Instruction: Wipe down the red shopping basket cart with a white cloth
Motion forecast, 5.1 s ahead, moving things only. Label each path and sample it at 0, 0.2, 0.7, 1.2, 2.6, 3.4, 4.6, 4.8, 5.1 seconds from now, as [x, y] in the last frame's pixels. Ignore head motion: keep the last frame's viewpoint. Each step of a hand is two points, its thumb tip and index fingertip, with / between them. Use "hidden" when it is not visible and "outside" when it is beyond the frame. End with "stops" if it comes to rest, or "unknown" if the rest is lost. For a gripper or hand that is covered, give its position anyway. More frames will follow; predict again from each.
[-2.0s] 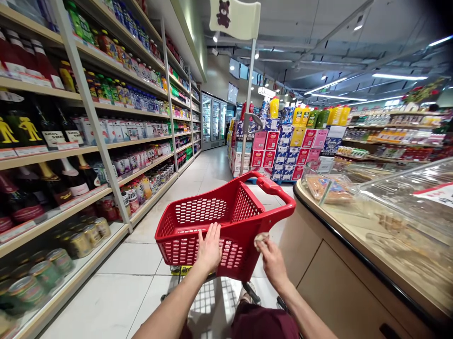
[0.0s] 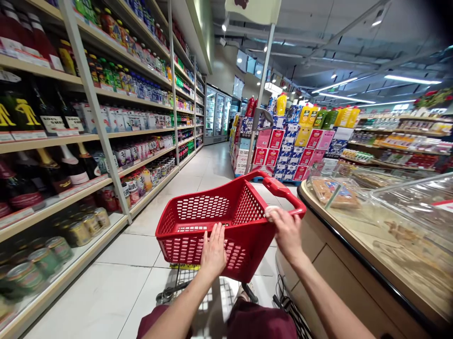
white cloth: [272, 212] [261, 215] [243, 220] [246, 219] [214, 227] [196, 237] [197, 235] [180, 236] [183, 234]
left hand: [223, 249]/[226, 227] [220, 249]/[223, 227] [208, 251]/[211, 228] [204, 253]/[206, 230] [192, 253]/[193, 229] [183, 242]/[189, 228] [183, 242]/[192, 226] [179, 241]/[185, 224] [185, 239]/[190, 225]
right hand: [274, 224]/[264, 214] [268, 225]/[259, 216] [252, 231]/[240, 222] [247, 226]/[240, 218] [226, 239]/[217, 224] [236, 239]/[231, 228] [249, 232]/[244, 223] [254, 231]/[250, 221] [259, 230]/[256, 220]

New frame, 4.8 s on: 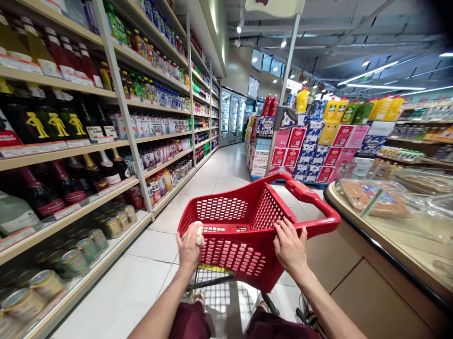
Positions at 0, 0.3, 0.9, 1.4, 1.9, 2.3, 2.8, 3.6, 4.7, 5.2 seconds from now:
white cloth: [200, 235] [202, 234] [230, 238] [241, 233] [223, 232] [228, 234] [206, 232] [210, 250] [226, 265] [244, 237]
left hand: [199, 240]/[205, 224] [204, 239]/[209, 225] [219, 240]/[224, 227] [230, 238]/[237, 226] [220, 236]/[226, 224] [222, 238]/[227, 226] [207, 237]/[210, 225] [201, 262]/[205, 241] [198, 275]/[203, 260] [218, 268]/[223, 252]
right hand: [276, 236]/[272, 226] [282, 236]/[278, 225] [282, 241]/[277, 228] [289, 239]/[283, 226] [292, 240]/[284, 227] [287, 241]/[280, 226] [288, 240]/[281, 225] [214, 267]/[217, 245] [230, 264]/[222, 256] [251, 258]/[243, 248]

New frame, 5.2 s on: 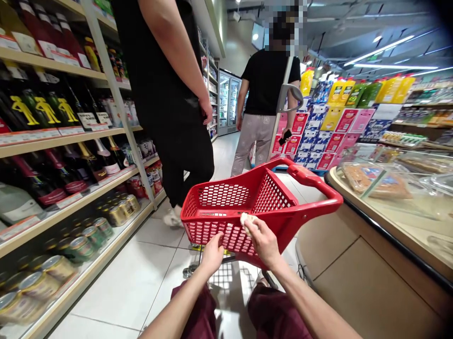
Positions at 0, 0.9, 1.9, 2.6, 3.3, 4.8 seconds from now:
red shopping basket cart: [249, 215] [249, 213] [249, 224] [221, 238] [158, 251] outside
white cloth: [246, 220] [280, 240] [318, 214] [264, 216] [158, 257] outside
left hand: [221, 249]/[225, 235] [245, 230]/[251, 214] [253, 229]/[252, 232] [196, 254]/[197, 251] unknown
right hand: [252, 239]/[245, 230] [292, 242]/[281, 234] [316, 226]/[311, 213] [262, 223]/[262, 216] [157, 264]/[154, 254] outside

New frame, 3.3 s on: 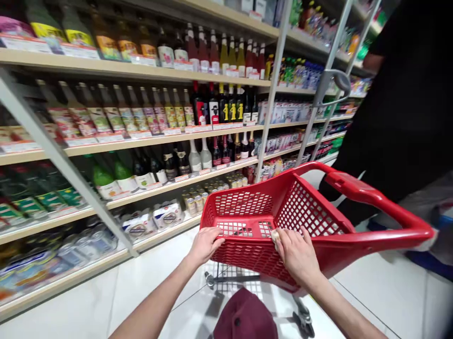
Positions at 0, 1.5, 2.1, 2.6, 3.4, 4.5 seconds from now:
red shopping basket cart: [283, 234] [195, 252] [198, 260] [124, 291] [111, 274] [125, 287]
white cloth: [276, 237] [177, 250] [187, 251] [86, 291] [92, 280] [141, 266]
right hand: [274, 242]/[272, 232] [174, 265]/[167, 254] [189, 270]/[181, 259] [89, 314]/[81, 304] [109, 287]/[100, 281] [148, 278]/[143, 266]

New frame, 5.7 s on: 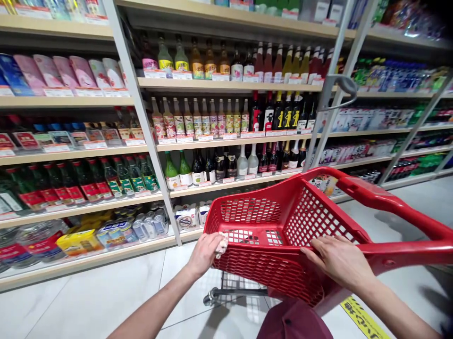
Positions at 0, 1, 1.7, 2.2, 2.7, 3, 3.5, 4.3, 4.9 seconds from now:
red shopping basket cart: [290, 243] outside hidden hidden hidden hidden hidden hidden hidden
white cloth: [222, 246] [388, 282] hidden hidden hidden hidden hidden hidden hidden
left hand: [223, 245]/[231, 239] [392, 288]/[401, 286] unknown

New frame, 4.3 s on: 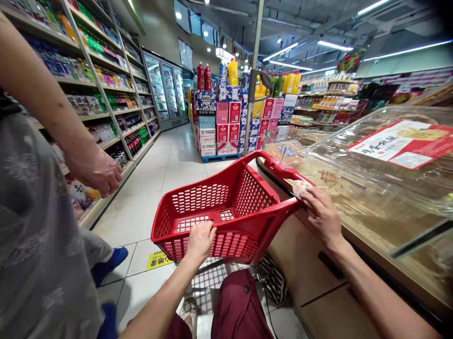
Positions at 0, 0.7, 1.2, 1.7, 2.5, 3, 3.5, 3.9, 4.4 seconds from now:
red shopping basket cart: [225, 215] [218, 217] [215, 220] [218, 222] [223, 220] [223, 219] stops
white cloth: [300, 189] [286, 200] [256, 220] [272, 201] [294, 200] [239, 217] [270, 204] [248, 213] [257, 206]
left hand: [213, 228]/[214, 230] [211, 228]/[213, 231] [247, 227]/[250, 232] [224, 227]/[224, 217] [210, 236]/[209, 223] [213, 247]/[214, 226] [222, 249]/[223, 226] [221, 248]/[222, 227] [218, 248]/[220, 226]
right hand: [294, 207]/[286, 199] [292, 208]/[287, 199] [264, 214]/[256, 209] [278, 213]/[271, 199] [286, 214]/[280, 199] [259, 223]/[244, 211] [269, 220]/[259, 205] [261, 224]/[248, 211] [259, 222]/[246, 208]

